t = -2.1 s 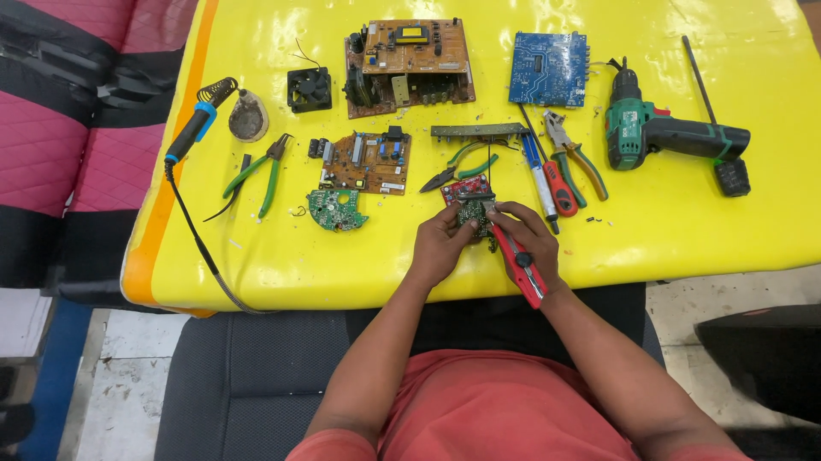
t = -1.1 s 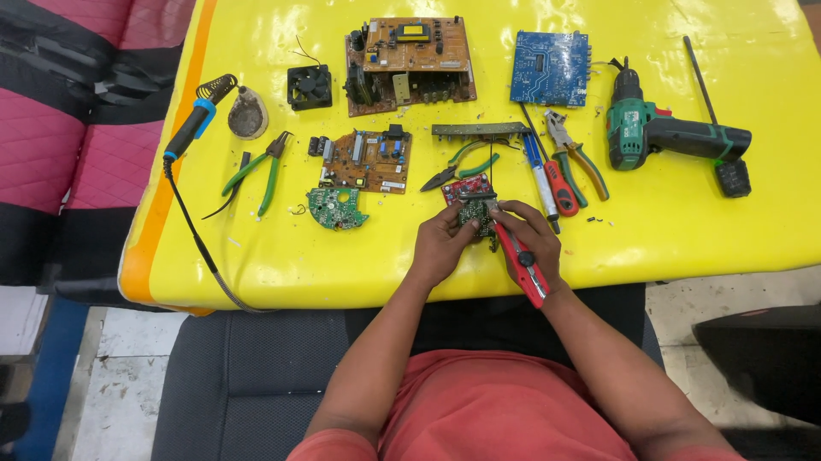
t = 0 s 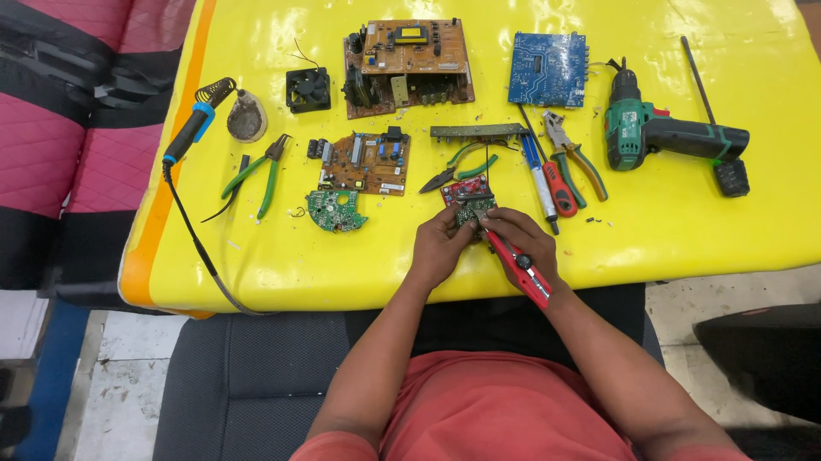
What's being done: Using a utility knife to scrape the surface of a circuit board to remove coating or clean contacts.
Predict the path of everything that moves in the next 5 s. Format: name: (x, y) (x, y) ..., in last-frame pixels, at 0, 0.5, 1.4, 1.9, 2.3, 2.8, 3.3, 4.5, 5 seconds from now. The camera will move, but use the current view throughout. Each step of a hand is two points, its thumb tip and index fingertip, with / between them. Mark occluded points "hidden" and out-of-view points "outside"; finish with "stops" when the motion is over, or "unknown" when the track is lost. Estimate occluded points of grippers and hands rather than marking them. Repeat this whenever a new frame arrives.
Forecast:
red utility knife: (521, 268) (524, 264) (519, 265) (522, 263) (532, 255) stops
left hand: (476, 224)/(472, 204) (479, 224)/(472, 200) (469, 230)/(466, 202) (464, 224)/(457, 197) (456, 213)/(453, 190) (468, 228)/(457, 190) stops

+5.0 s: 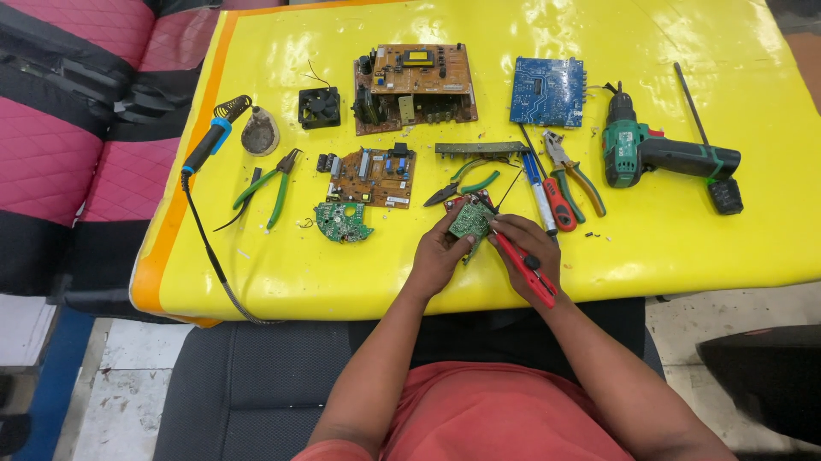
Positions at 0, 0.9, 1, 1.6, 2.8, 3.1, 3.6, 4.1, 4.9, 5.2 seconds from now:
red utility knife: (527, 269) (528, 269) (529, 264) (527, 270) (522, 277) (519, 278) stops
right hand: (491, 238)/(491, 225) (489, 244)/(489, 229) (492, 238)/(493, 222) (488, 242)/(489, 227) (485, 248)/(482, 233) (486, 250)/(483, 235) (486, 250)/(482, 234) (486, 251)/(482, 233) stops

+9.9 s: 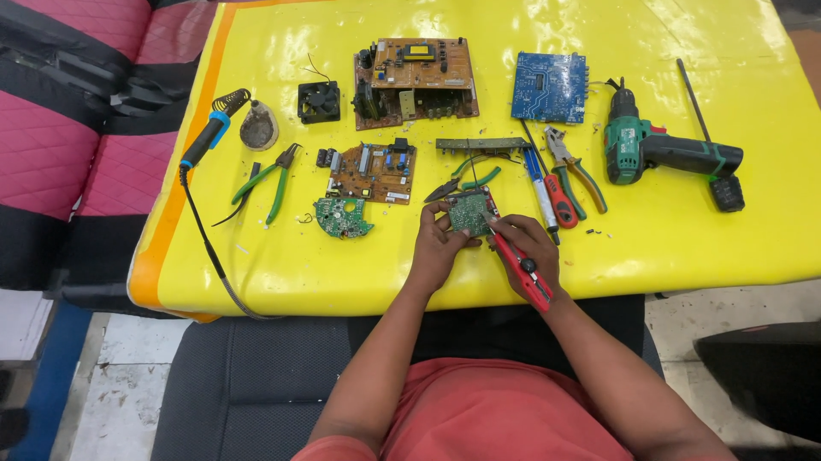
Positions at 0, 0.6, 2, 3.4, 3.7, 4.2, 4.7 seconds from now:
red utility knife: (523, 270) (519, 271) (553, 241) (536, 248) (545, 240) (541, 228) (545, 234)
left hand: (467, 230)/(451, 206) (469, 238)/(455, 203) (475, 230)/(469, 204) (471, 231)/(472, 207) (470, 230)/(469, 202) stops

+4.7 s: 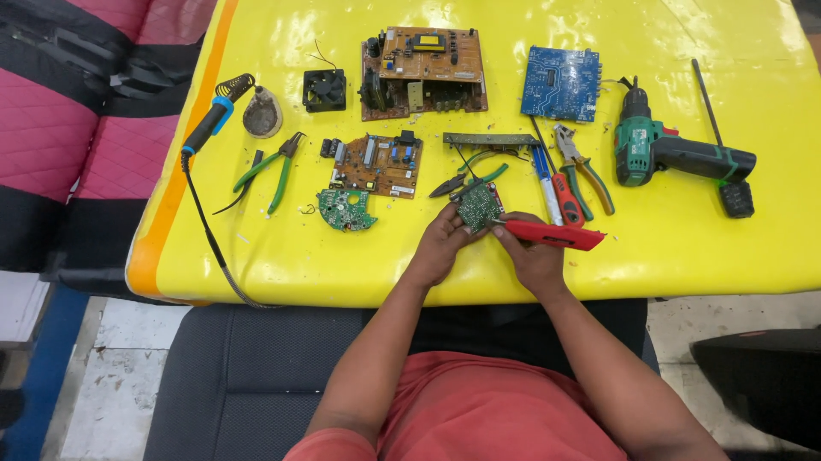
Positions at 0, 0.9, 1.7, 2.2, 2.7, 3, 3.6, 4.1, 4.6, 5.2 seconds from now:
left hand: (474, 228)/(473, 194) (472, 229)/(477, 201) (474, 227)/(473, 197) (476, 227)/(476, 196) (477, 228)/(477, 198) (476, 228)/(479, 202) (477, 230)/(482, 207) (479, 232)/(484, 213) (478, 232)/(486, 213) (472, 227)/(474, 199)
right hand: (492, 230)/(500, 220) (492, 231)/(498, 219) (500, 226)/(504, 215) (493, 230)/(497, 218) (491, 233)/(494, 222) (500, 224)/(505, 213) (496, 225)/(502, 214) (506, 222)/(509, 213) stops

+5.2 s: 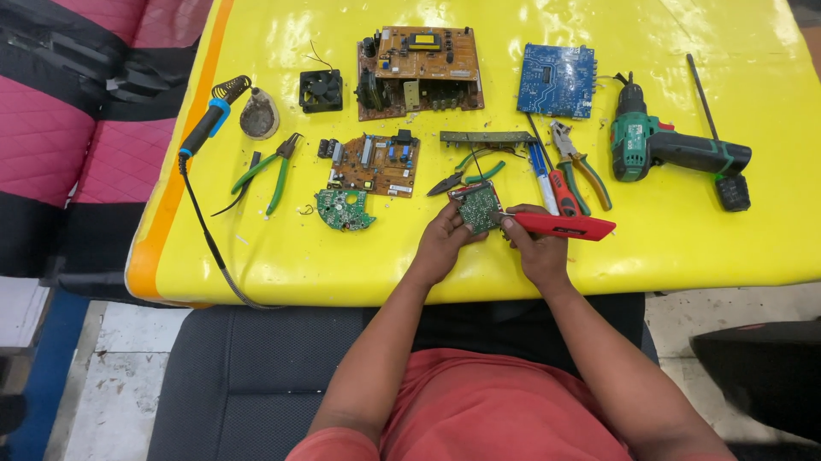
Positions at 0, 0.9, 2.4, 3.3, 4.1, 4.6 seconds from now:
red utility knife: (562, 225) (561, 225) (550, 226) (543, 231) (564, 224) (553, 229)
right hand: (507, 221)/(509, 211) (505, 221)/(510, 210) (496, 225)/(503, 210) (488, 231)/(493, 219) (509, 215)/(514, 203) (498, 224)/(503, 213)

